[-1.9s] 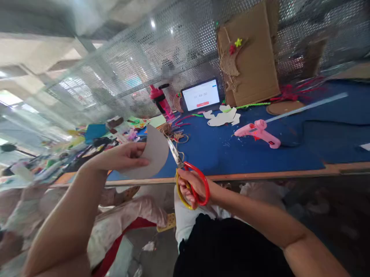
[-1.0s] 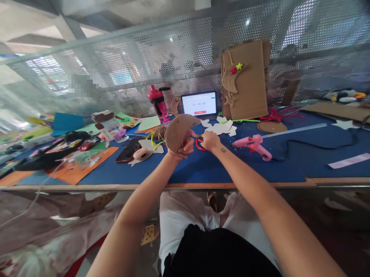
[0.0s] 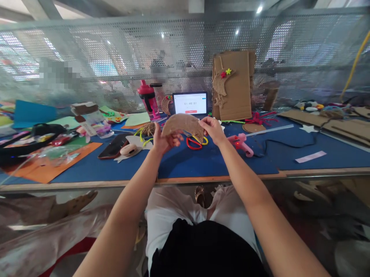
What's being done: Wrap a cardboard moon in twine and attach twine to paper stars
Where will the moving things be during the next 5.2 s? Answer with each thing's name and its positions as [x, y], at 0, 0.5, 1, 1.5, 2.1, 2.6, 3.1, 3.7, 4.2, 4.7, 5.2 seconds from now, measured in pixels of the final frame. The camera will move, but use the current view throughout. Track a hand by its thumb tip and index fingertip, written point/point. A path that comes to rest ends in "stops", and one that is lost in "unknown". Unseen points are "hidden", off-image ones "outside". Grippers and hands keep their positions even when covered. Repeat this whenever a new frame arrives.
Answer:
twine-covered cardboard moon: [183, 124] [175, 137] [186, 150] [192, 155] [192, 155] [192, 155] [193, 149] [190, 153] [191, 148] [194, 149] [194, 149]
red and yellow scissors: [195, 142] [192, 141] [193, 131] [194, 129] stops
jute twine strand: hidden hidden hidden hidden [163, 153] [188, 152] [168, 152] [164, 164] [154, 159] [151, 156] [155, 154]
left hand: [161, 118]/[180, 130] [171, 126]/[165, 132] [186, 139]/[183, 139] [182, 138]/[177, 138] [157, 169]/[162, 171] [182, 157]/[183, 156] [191, 162]/[191, 163] [153, 164]/[155, 159] [192, 159]/[190, 162] [188, 166]/[191, 167] [188, 168]/[192, 169]
right hand: [198, 122]/[200, 126] [193, 151]/[194, 142] [199, 133]/[194, 132] [200, 130]/[194, 128] [196, 130]/[195, 129] [195, 142]/[195, 142] [204, 154]/[204, 159] [205, 150]/[204, 156] [203, 151]/[198, 152] [204, 152]/[199, 154] [203, 150]/[201, 154]

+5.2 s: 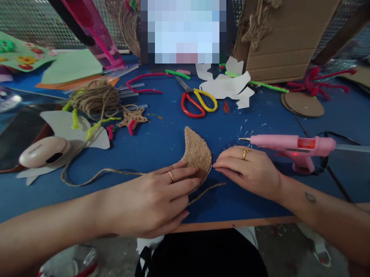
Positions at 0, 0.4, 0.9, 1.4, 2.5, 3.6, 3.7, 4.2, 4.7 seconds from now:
twine-covered cardboard moon: [198, 156] [198, 157] [202, 166] [199, 170] [199, 170] [199, 170] [199, 170] [198, 171] [196, 175]
jute twine strand: [107, 170] [110, 171] [115, 171] [116, 167] [120, 167] [124, 167] [124, 167] [121, 167] [120, 169]
left hand: [186, 211]/[193, 208] [187, 202]/[191, 201] [184, 210]/[178, 214] [197, 216]/[194, 213] [192, 216]/[211, 203] [196, 212]/[212, 201] [196, 212]/[212, 202] [196, 214]/[212, 203] [186, 227]/[201, 214]
right hand: [219, 166]/[213, 169] [225, 188]/[226, 185] [221, 179]/[219, 181] [218, 180]/[218, 181] [219, 176]/[219, 179] [219, 176]/[219, 179] [218, 178]/[219, 180] stops

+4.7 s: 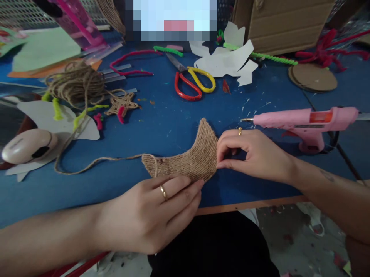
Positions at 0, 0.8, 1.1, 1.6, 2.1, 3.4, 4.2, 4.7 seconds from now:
twine-covered cardboard moon: [194, 161] [188, 169] [188, 169] [192, 163] [192, 162] [197, 159] stops
jute twine strand: [106, 158] [101, 164] [100, 165] [103, 161] [104, 161] [110, 159] [107, 159] [106, 159]
left hand: [186, 213]/[201, 200] [170, 205]/[175, 200] [172, 211]/[177, 204] [179, 214]/[195, 207] [188, 212]/[199, 205] [190, 200]/[193, 197] [190, 202]/[201, 195] [189, 202]/[204, 194]
right hand: [215, 162]/[221, 165] [214, 163]/[211, 159] [215, 164]/[210, 161] [214, 164]/[210, 160] [215, 164]/[209, 160] [216, 163]/[210, 162] [225, 174]/[227, 179] [225, 172]/[222, 170]

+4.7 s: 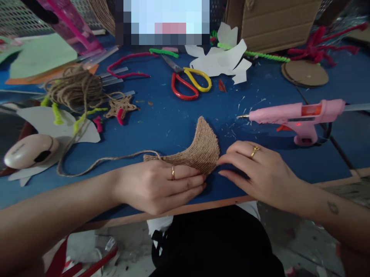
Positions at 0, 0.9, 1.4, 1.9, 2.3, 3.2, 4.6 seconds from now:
pink hot glue gun: [299, 115] [299, 115] [299, 115] [297, 115] [295, 170] [280, 175] [281, 160]
left hand: [190, 196]/[204, 189] [189, 197]/[196, 189] [185, 196]/[195, 193] [185, 197]/[196, 191] [182, 198]/[198, 190] [184, 198]/[195, 191] [183, 194]/[201, 188]
right hand: [223, 167]/[221, 165] [213, 184]/[216, 190] [279, 162]/[288, 172] [278, 130]/[274, 124] [272, 174]/[273, 176] [270, 169]/[270, 172] [271, 166]/[280, 169]

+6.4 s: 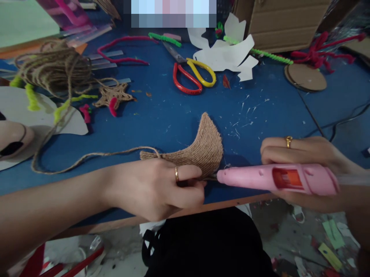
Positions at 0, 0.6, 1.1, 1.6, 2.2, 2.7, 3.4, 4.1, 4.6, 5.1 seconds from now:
pink hot glue gun: [279, 178] [280, 177] [284, 177] [288, 178] [282, 175] [284, 177] [286, 136] [287, 111] stops
left hand: [186, 186]/[195, 195] [181, 190]/[197, 196] [184, 192]/[200, 196] [185, 194]/[199, 196] [186, 192]/[199, 195] [186, 192]/[200, 193] [185, 190]/[201, 194] [188, 190]/[204, 187] [191, 188]/[198, 189] [191, 193]/[199, 191]

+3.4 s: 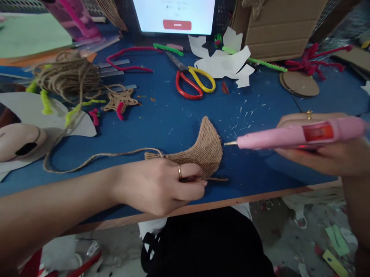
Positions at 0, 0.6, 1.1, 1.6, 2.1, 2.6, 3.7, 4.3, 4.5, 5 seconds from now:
pink hot glue gun: [278, 137] [279, 115] stops
left hand: [187, 188]/[201, 192] [190, 187]/[205, 186] [192, 186]/[199, 188] [192, 191]/[200, 190] [189, 194]/[199, 188] [191, 194]/[199, 189] [194, 196]/[201, 192] [194, 193]/[201, 191] [192, 194]/[200, 188] [193, 194]/[200, 191]

